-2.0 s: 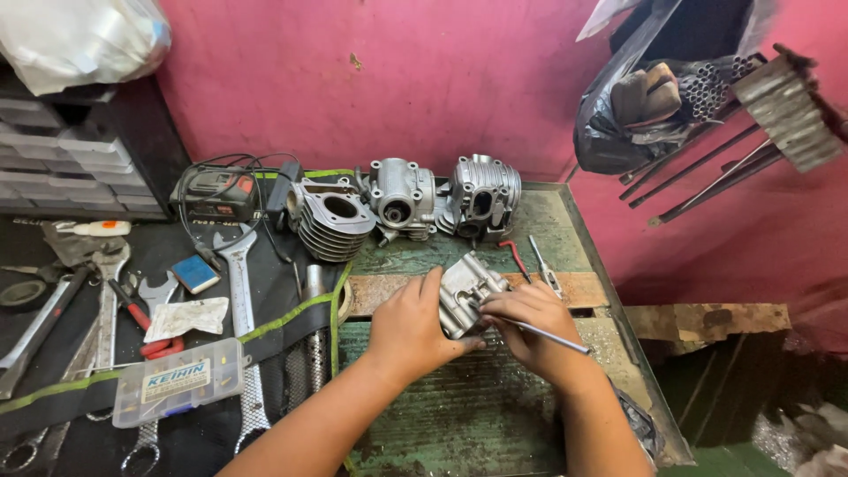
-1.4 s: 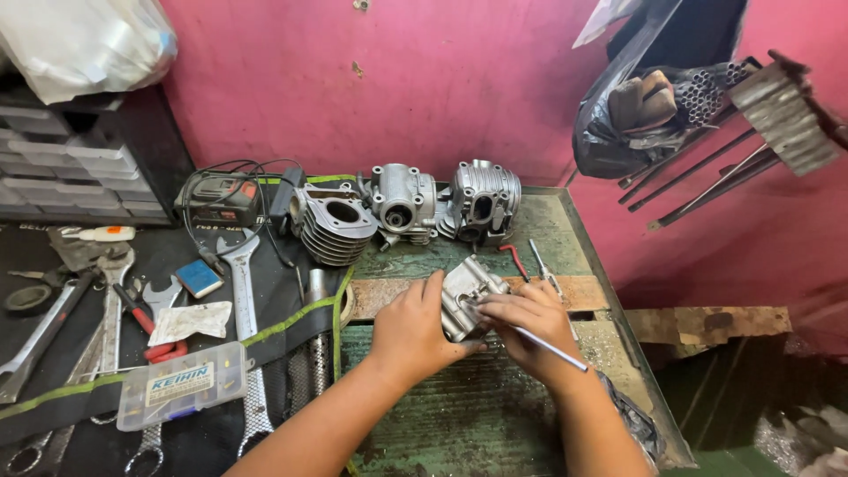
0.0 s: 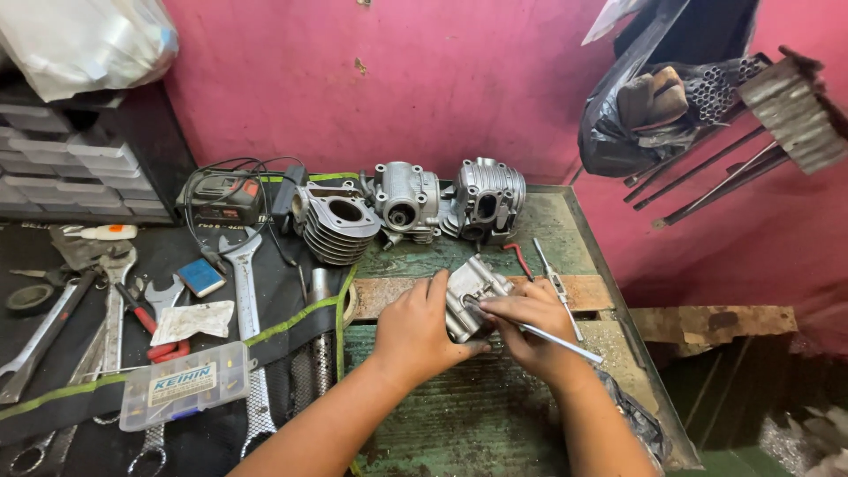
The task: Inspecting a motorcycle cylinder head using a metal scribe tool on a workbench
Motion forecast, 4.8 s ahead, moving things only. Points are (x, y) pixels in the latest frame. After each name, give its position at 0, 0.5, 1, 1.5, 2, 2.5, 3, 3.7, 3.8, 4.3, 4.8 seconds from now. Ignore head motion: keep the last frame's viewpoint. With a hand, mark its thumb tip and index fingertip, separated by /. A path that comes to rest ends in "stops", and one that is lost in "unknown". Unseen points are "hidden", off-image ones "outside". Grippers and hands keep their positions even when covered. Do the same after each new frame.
long metal scribe tool: (535, 331) (545, 329) (535, 329) (538, 352) (521, 368) (528, 359) (530, 354) (533, 345) (531, 352) (539, 350) (531, 351)
right hand: (488, 315)/(478, 308) (493, 314)/(485, 311) (485, 311)/(476, 307) (493, 322)/(491, 316) (481, 336)/(481, 327) (486, 329)/(483, 323) (485, 327)/(484, 322) (488, 322)/(487, 312) (483, 326)/(483, 320) (488, 328)/(488, 322) (484, 322)/(484, 316)

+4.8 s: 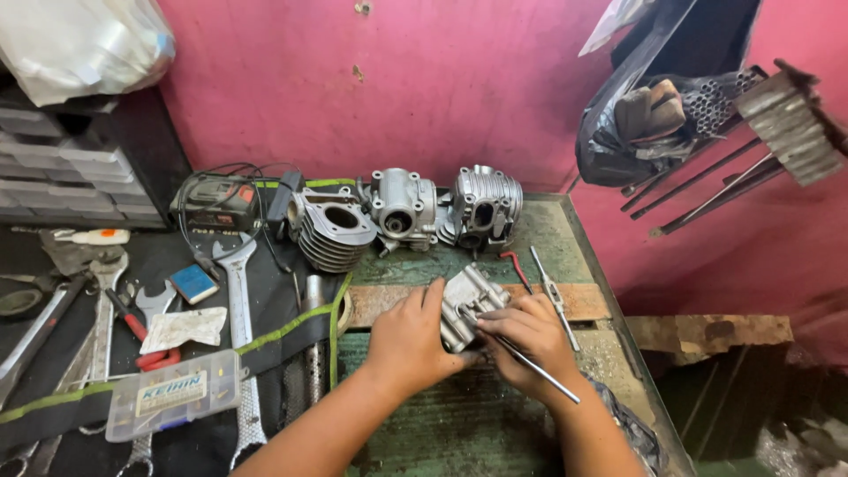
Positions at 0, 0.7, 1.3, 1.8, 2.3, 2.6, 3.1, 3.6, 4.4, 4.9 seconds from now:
long metal scribe tool: (526, 363) (536, 351) (533, 368) (525, 367) (524, 369) (519, 370) (522, 366) (518, 365) (525, 371) (543, 357)
right hand: (478, 333)/(478, 327) (483, 329)/(480, 322) (482, 332)/(486, 333) (481, 328)/(483, 328) (481, 329)/(483, 327) (473, 329)/(475, 327) (478, 326)/(477, 320) (474, 325)/(472, 317) (488, 324)/(490, 325) (493, 316)/(490, 317)

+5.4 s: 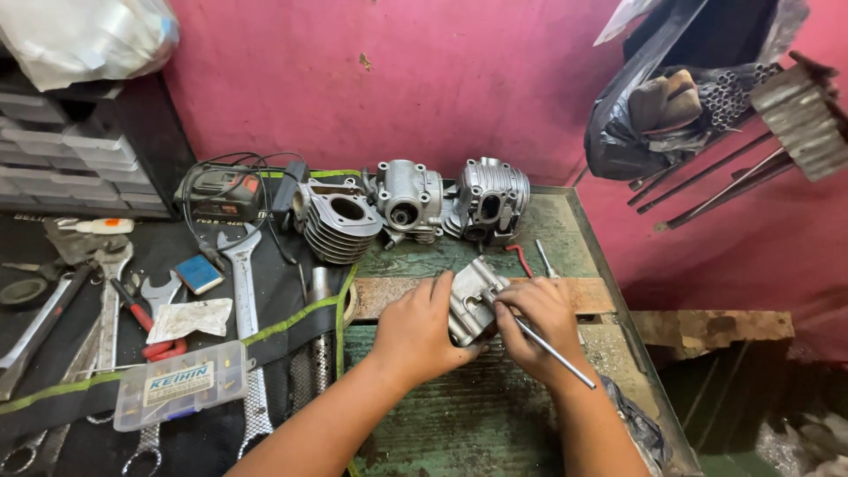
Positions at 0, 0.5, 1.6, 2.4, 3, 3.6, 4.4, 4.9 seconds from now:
long metal scribe tool: (545, 346) (556, 351) (553, 360) (538, 368) (551, 356) (551, 316) (550, 321) (568, 352)
right hand: (497, 304)/(493, 307) (502, 311)/(500, 316) (492, 324)/(493, 324) (497, 320)/(485, 309) (497, 324)/(487, 319) (501, 314)/(497, 307) (502, 310)/(497, 305) (530, 309)/(514, 300)

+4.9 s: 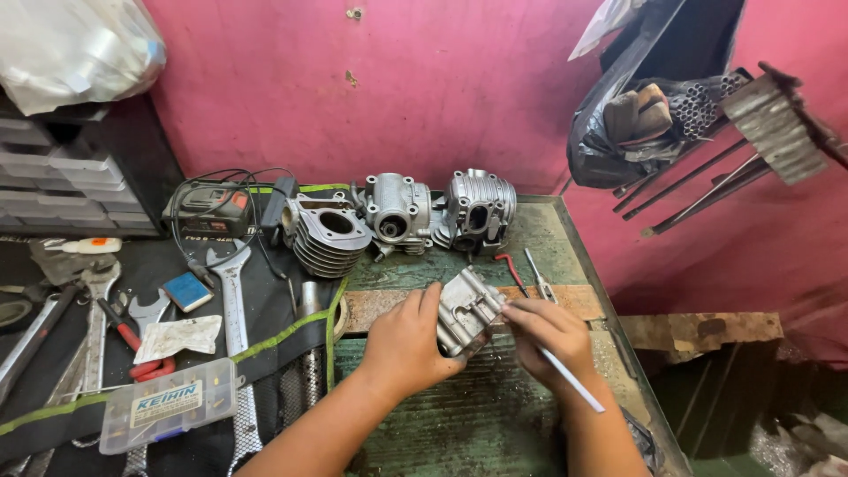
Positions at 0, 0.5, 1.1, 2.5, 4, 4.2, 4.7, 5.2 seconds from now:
long metal scribe tool: (555, 362) (530, 363) (549, 310) (549, 316) (532, 330) (538, 325) (530, 336) (519, 342)
right hand: (517, 320)/(502, 311) (490, 326)/(483, 319) (499, 303)/(493, 303) (497, 306)/(493, 310) (489, 309)/(486, 308) stops

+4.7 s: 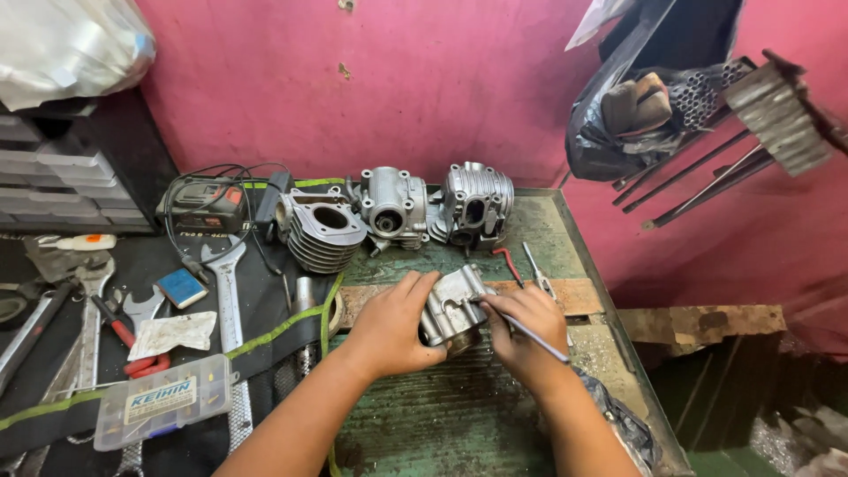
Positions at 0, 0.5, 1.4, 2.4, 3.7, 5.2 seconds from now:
long metal scribe tool: (523, 330) (512, 336) (515, 319) (527, 306) (528, 334) (517, 337)
right hand: (483, 302)/(478, 300) (480, 304)/(476, 303) (478, 301)/(474, 300) (482, 304)/(479, 306) (481, 306)/(475, 301) (458, 317)/(458, 313)

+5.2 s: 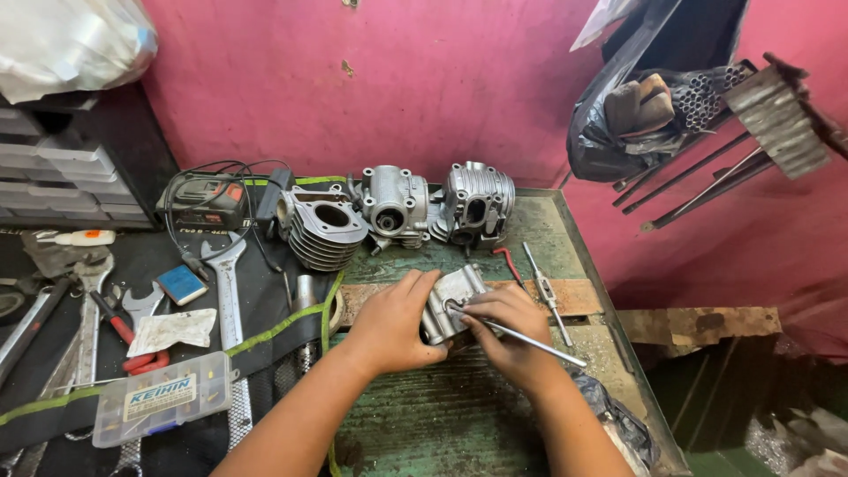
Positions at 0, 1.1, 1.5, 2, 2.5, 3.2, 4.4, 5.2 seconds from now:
long metal scribe tool: (519, 337) (518, 318) (523, 317) (524, 329) (512, 333) (521, 339) (509, 353) (515, 343)

